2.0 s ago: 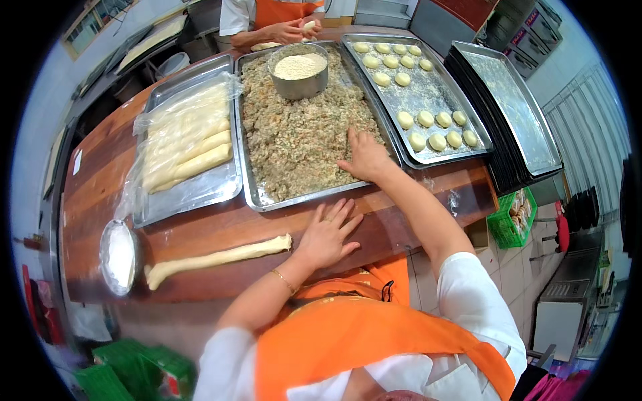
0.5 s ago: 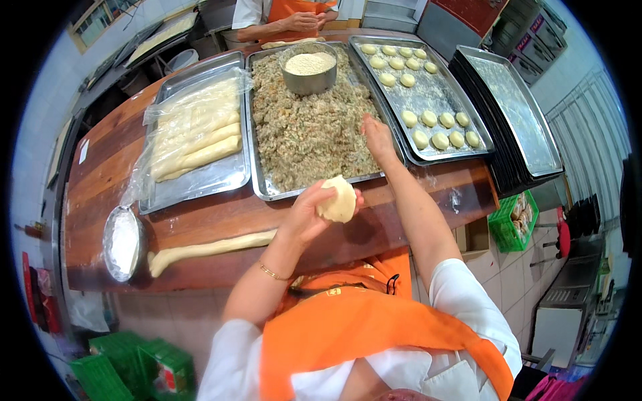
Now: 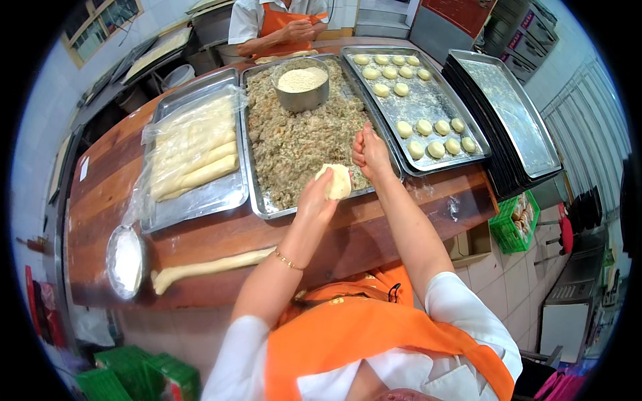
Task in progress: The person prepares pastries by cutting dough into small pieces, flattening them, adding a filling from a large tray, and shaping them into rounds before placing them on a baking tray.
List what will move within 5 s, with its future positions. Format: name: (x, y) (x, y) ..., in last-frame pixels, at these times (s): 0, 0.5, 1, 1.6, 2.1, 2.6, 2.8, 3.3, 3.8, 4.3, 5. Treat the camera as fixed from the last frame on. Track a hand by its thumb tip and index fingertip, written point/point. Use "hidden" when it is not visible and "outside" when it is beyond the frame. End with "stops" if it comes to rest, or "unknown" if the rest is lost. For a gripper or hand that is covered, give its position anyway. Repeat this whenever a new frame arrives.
round piece of pastry dough: (335, 181) (329, 162) (328, 168) (320, 174) (322, 166) (326, 177) (325, 179) (327, 179) (326, 189) (324, 184) (330, 186)
left hand: (324, 170)/(331, 167) (318, 151)/(327, 148) (326, 157)/(329, 154) (317, 168)/(324, 163) (309, 150)/(324, 149) (309, 161)/(319, 160) (307, 163)/(319, 162) (307, 167)/(319, 165) (316, 172)/(324, 170) (311, 168)/(326, 161) (314, 164)/(326, 162)
right hand: (367, 123)/(358, 139) (336, 164)/(329, 145) (339, 162)/(335, 154) (327, 187)/(323, 174) (329, 170)/(328, 160) (343, 163)/(344, 138) (324, 172)/(327, 142) (341, 165)/(343, 153) (321, 189)/(315, 167) (328, 176)/(321, 158) (324, 200)/(312, 163)

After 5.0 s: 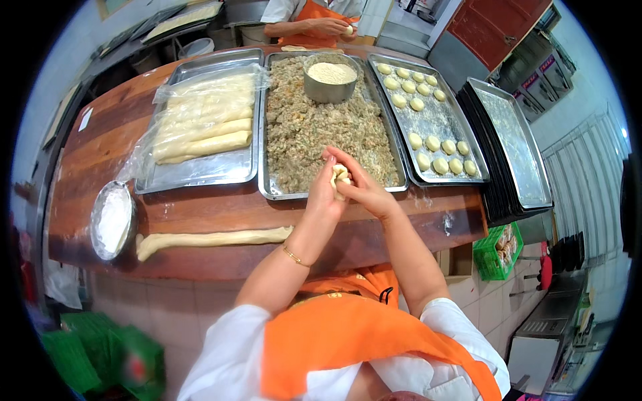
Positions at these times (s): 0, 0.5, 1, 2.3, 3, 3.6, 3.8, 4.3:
round piece of pastry dough: (340, 178) (354, 179) (370, 184) (378, 195) (377, 202) (373, 199) (372, 199) (361, 193)
small scrap of dough: hidden hidden hidden hidden hidden (405, 188) (403, 188) (387, 181)
left hand: (327, 155)/(338, 156) (338, 164)/(354, 160) (353, 170)/(368, 169) (372, 181)/(381, 185) (367, 196)/(374, 195) (363, 185)/(374, 185) (380, 202)/(377, 190) (355, 184)/(360, 175)
right hand: (334, 190)/(329, 152) (341, 184)/(342, 158) (348, 186)/(352, 152) (390, 174)/(352, 176) (394, 177)/(353, 179) (400, 168)/(355, 171) (389, 175)/(353, 180) (374, 184)/(377, 183)

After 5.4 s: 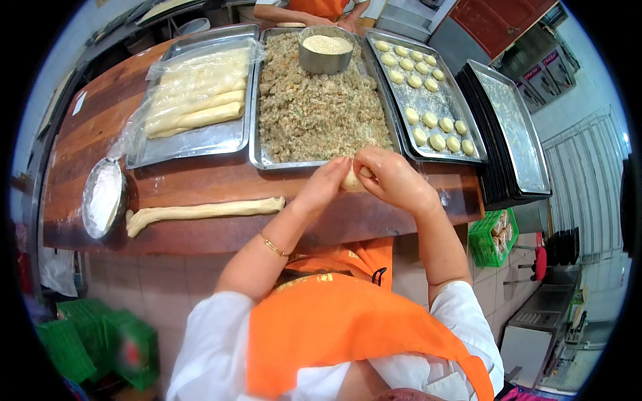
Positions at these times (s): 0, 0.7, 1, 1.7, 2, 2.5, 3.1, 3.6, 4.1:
round piece of pastry dough: (351, 179) (344, 207) (341, 207) (335, 207) (338, 206) (337, 205) (336, 203) (334, 195) (414, 105)
left hand: (348, 158)/(360, 163) (347, 203)/(348, 180) (375, 207)/(382, 179) (360, 187)/(363, 167) (342, 218)/(346, 181) (364, 201)/(362, 167) (342, 215)/(343, 180) (318, 166)/(341, 177) (323, 169)/(335, 174)
right hand: (362, 174)/(363, 169) (380, 199)/(377, 181) (407, 197)/(409, 185) (401, 206)/(402, 196) (388, 205)/(385, 199) (379, 199)/(375, 193) (393, 205)/(388, 200) (336, 211)/(333, 179) (405, 109)/(413, 96)

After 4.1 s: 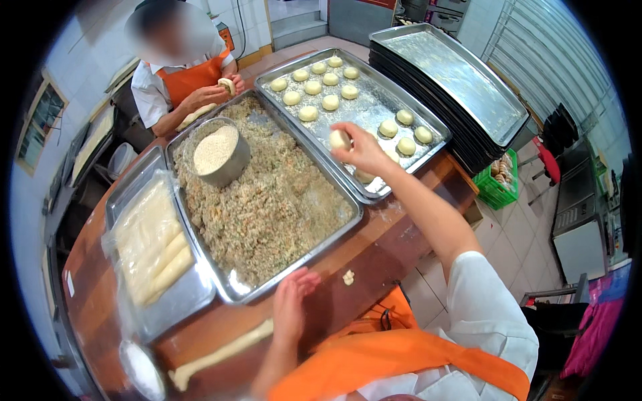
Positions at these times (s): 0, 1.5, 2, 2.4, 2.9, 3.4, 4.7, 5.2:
round piece of pastry dough: (339, 140) (330, 155) stops
long rope of dough: (223, 354) (214, 360) stops
round piece of pastry dough: hidden hidden hidden (274, 317) (308, 313) (299, 317) hidden hidden
left hand: (289, 279)/(304, 270) (264, 339)/(257, 334) (268, 329)/(264, 325) (264, 328)/(252, 314) (298, 310)/(296, 303) (288, 316)/(288, 305) (332, 297)/(325, 269) (332, 295)/(323, 270)
right hand: (333, 153)/(334, 129) (272, 343)/(265, 328) (271, 328)/(274, 319) (276, 319)/(274, 322) (315, 302)/(312, 292) (304, 318)/(299, 312) (332, 202)/(327, 198) (297, 192)/(301, 174)

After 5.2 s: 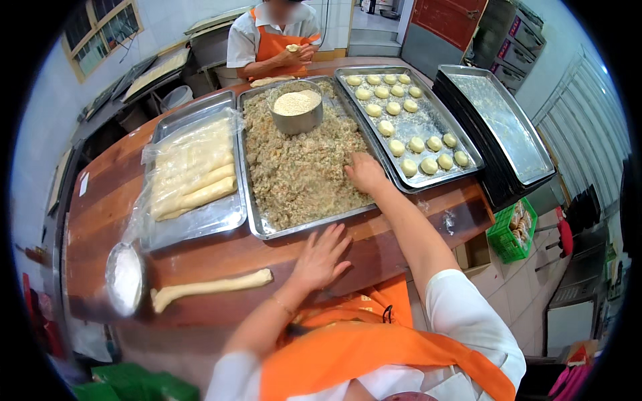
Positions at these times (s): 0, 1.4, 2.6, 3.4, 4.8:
round piece of pastry dough: hidden hidden (317, 269) (317, 200) (309, 191)
left hand: (348, 264)/(349, 238) (346, 261)/(346, 237) (317, 266)/(310, 261) (306, 181)/(320, 184) (311, 191)/(317, 182)
right hand: (347, 169)/(354, 157) (360, 145)/(355, 164) (359, 144)/(351, 163) (342, 157)/(341, 155) (317, 203)/(313, 191)

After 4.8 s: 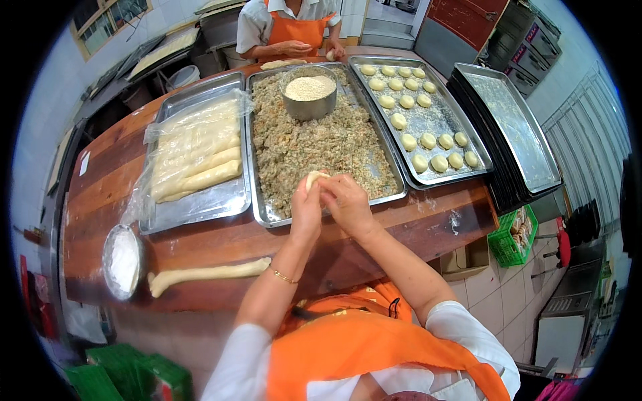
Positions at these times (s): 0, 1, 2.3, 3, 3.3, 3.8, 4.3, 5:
round piece of pastry dough: (316, 180) (319, 192) (321, 197) (329, 194) (334, 196) (354, 151) (352, 172) (346, 210)
left hand: (318, 180)/(325, 171) (304, 168)/(316, 173) (306, 178)/(320, 177) (314, 185)/(331, 174) (312, 188)/(337, 183) (317, 170)/(326, 165) (320, 183)/(335, 173) (321, 201)/(341, 193)
right hand: (324, 194)/(321, 181) (317, 194)/(312, 171) (317, 202)/(306, 171) (320, 196)/(315, 175) (321, 197)/(317, 179) (336, 149)/(338, 146) (323, 187)/(316, 167) (337, 212)/(318, 194)

